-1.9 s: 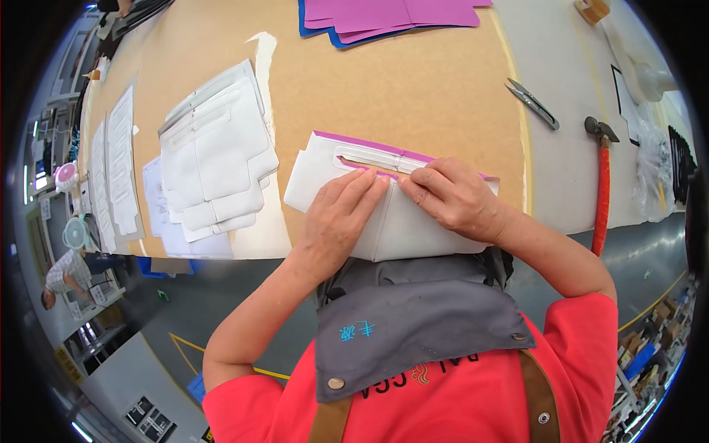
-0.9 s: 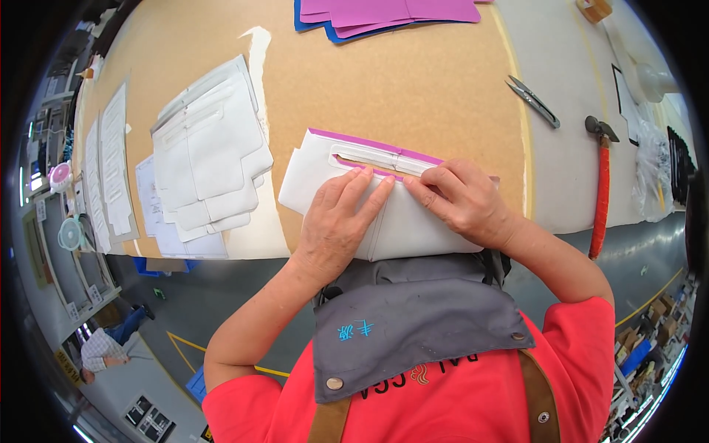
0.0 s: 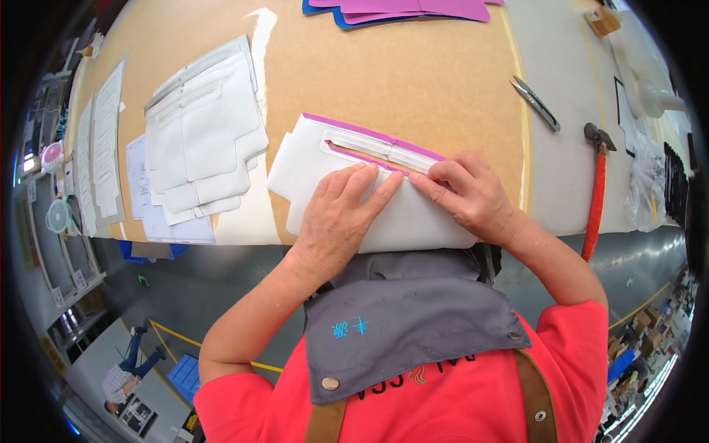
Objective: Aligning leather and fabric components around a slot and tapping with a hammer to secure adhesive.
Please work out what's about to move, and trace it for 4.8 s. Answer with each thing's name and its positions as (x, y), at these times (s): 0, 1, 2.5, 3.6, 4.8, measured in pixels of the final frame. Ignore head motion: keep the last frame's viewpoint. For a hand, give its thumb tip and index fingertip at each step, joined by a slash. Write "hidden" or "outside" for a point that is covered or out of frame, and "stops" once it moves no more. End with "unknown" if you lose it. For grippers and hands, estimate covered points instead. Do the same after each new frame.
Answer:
left hand: (366, 206)/(399, 174) (386, 211)/(407, 178) (409, 226)/(432, 189) (407, 224)/(433, 193) (359, 205)/(378, 179)
right hand: (440, 199)/(418, 176) (445, 205)/(424, 183) (465, 211)/(446, 195) (454, 196)/(446, 177) (416, 204)/(398, 177)

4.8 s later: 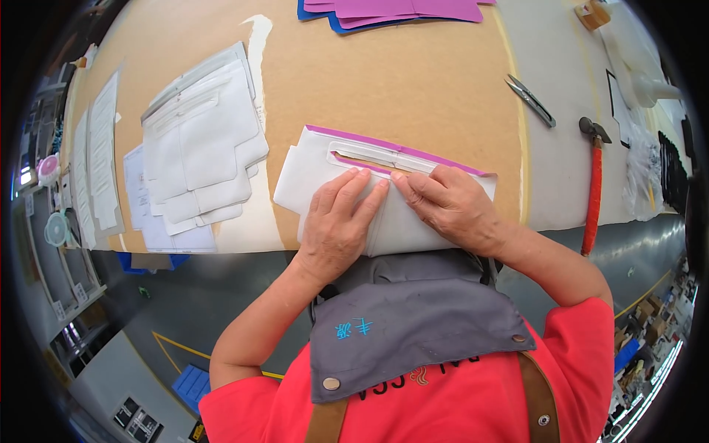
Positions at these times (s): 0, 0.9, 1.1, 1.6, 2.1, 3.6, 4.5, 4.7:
magenta leather panel with white backing and slot: (382, 203) (379, 207) (377, 208) (381, 206) (380, 181) (399, 131) stops
left hand: (362, 208)/(381, 181) (364, 179)/(373, 170) (362, 187)/(378, 176) (358, 197)/(378, 180) (356, 190)/(371, 171) (345, 191)/(345, 168) (330, 163)/(323, 156) (333, 158)/(325, 153)
right hand: (418, 205)/(401, 178) (424, 215)/(402, 184) (421, 215)/(399, 184) (418, 209)/(403, 183) (429, 154)/(421, 142) (389, 174)/(391, 163) (366, 166)/(367, 161) (364, 166)/(361, 160)

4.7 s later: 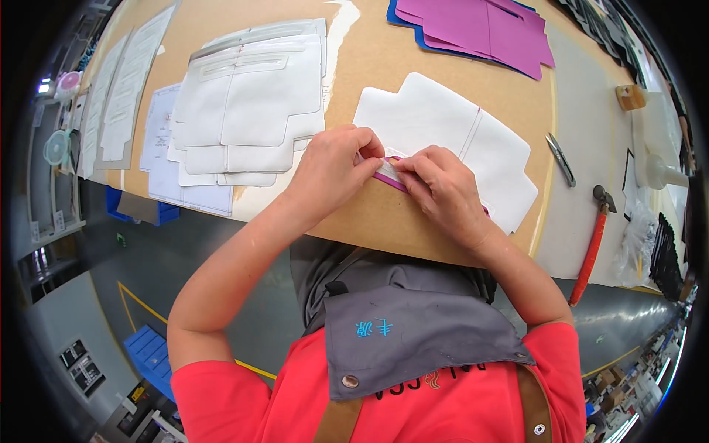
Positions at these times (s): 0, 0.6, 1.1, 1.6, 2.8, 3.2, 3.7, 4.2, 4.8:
left hand: (377, 159)/(371, 152) (375, 160)/(366, 152) (381, 159)/(366, 154) (375, 161)/(362, 151) (379, 161)/(375, 152) (381, 192)/(397, 167) (390, 191)/(406, 166) (378, 197)/(403, 176) (376, 199)/(406, 176)
right hand: (404, 175)/(404, 169) (410, 185)/(396, 164) (406, 186)/(396, 162) (404, 185)/(394, 164) (425, 192)/(409, 168) (422, 193)/(411, 172) (434, 189)/(428, 175) (437, 204)/(417, 182) (435, 200)/(431, 189)

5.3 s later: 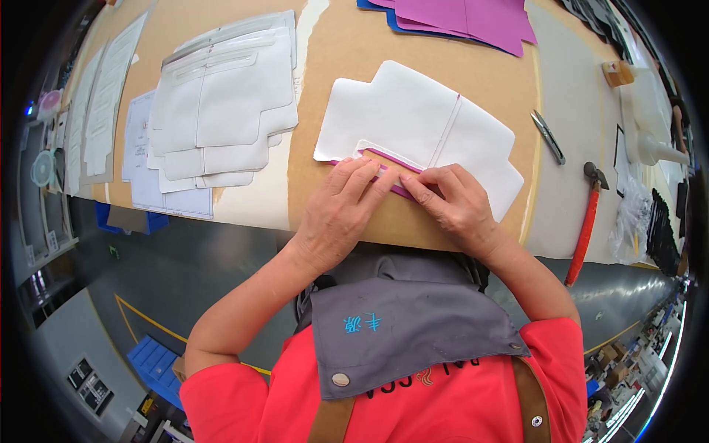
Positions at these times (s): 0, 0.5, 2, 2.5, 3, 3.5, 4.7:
left hand: (367, 195)/(391, 168) (372, 204)/(398, 175) (379, 216)/(409, 192) (376, 217)/(408, 193) (374, 213)/(411, 193) (376, 213)/(411, 190) (392, 218)/(424, 193)
right hand: (426, 196)/(406, 175) (429, 198)/(416, 181) (437, 219)/(424, 194) (440, 219)/(427, 195) (438, 219)/(428, 195) (439, 220)/(427, 197) (449, 221)/(439, 201)

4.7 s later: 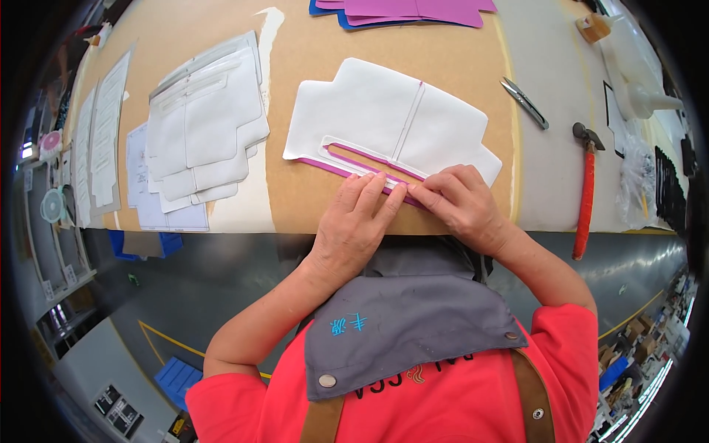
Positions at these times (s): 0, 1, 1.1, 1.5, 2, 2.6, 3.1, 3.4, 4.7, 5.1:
magenta leather panel with white backing and slot: (394, 133) (400, 135) (399, 135) (400, 136) (399, 134) (395, 138) (417, 127) (416, 128) (412, 125) (419, 127)
red-handled hammer: (587, 183) (587, 183) (587, 183) (587, 183) (587, 183) (587, 183) (595, 182) (509, 189) (500, 171) (469, 177)
left hand: (375, 210)/(400, 181) (399, 222)/(424, 191) (401, 224)/(427, 193) (400, 227)/(429, 199) (401, 226)/(430, 197) (364, 215)/(381, 190) (395, 211)/(399, 176) (389, 189)/(388, 158) (388, 192)/(387, 167) (384, 194)/(388, 169)
right hand: (434, 206)/(417, 186) (455, 210)/(438, 196) (457, 209)/(441, 193) (459, 223)/(444, 204) (458, 221)/(444, 200) (548, 150)/(557, 134) (584, 181)/(592, 180) (496, 212)/(506, 176) (483, 191)/(470, 154) (476, 192)/(461, 151)

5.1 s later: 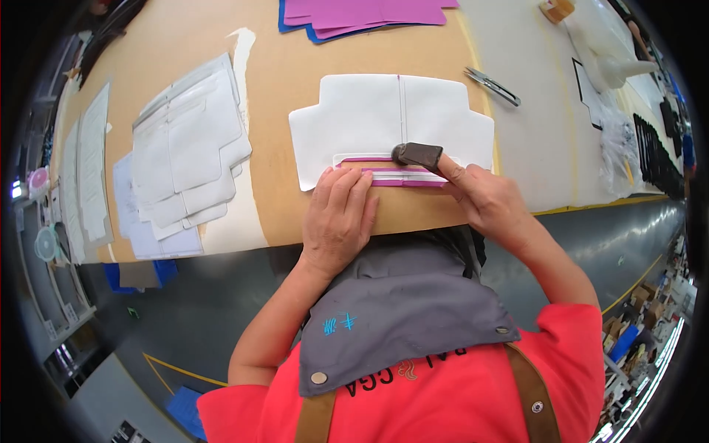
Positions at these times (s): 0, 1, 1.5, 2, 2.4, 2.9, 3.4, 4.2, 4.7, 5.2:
magenta leather panel with white backing and slot: (394, 130) (396, 129) (398, 126) (377, 0) (374, 5) (368, 11) outside stops
red-handled hammer: (449, 172) (554, 158) (553, 138) stops
white slotted leather panel: (185, 138) (185, 138) (185, 138) (185, 138) (185, 138) (185, 138) (185, 138) (176, 149) (246, 139) (375, 162)
left hand: (368, 199)/(369, 174) (354, 192)/(349, 158) (318, 186)/(311, 157) outside outside (360, 0)/outside (517, 203)/(524, 180) (275, 166)/(261, 149) (256, 175)/(245, 157) (310, 159)/(304, 132)
right hand: (457, 185)/(437, 147) (534, 162)/(543, 135) (481, 143)/(472, 127) outside outside outside (247, 73)/(246, 70) (234, 86)/(240, 71) (306, 25)/outside (445, 119)/(445, 114)

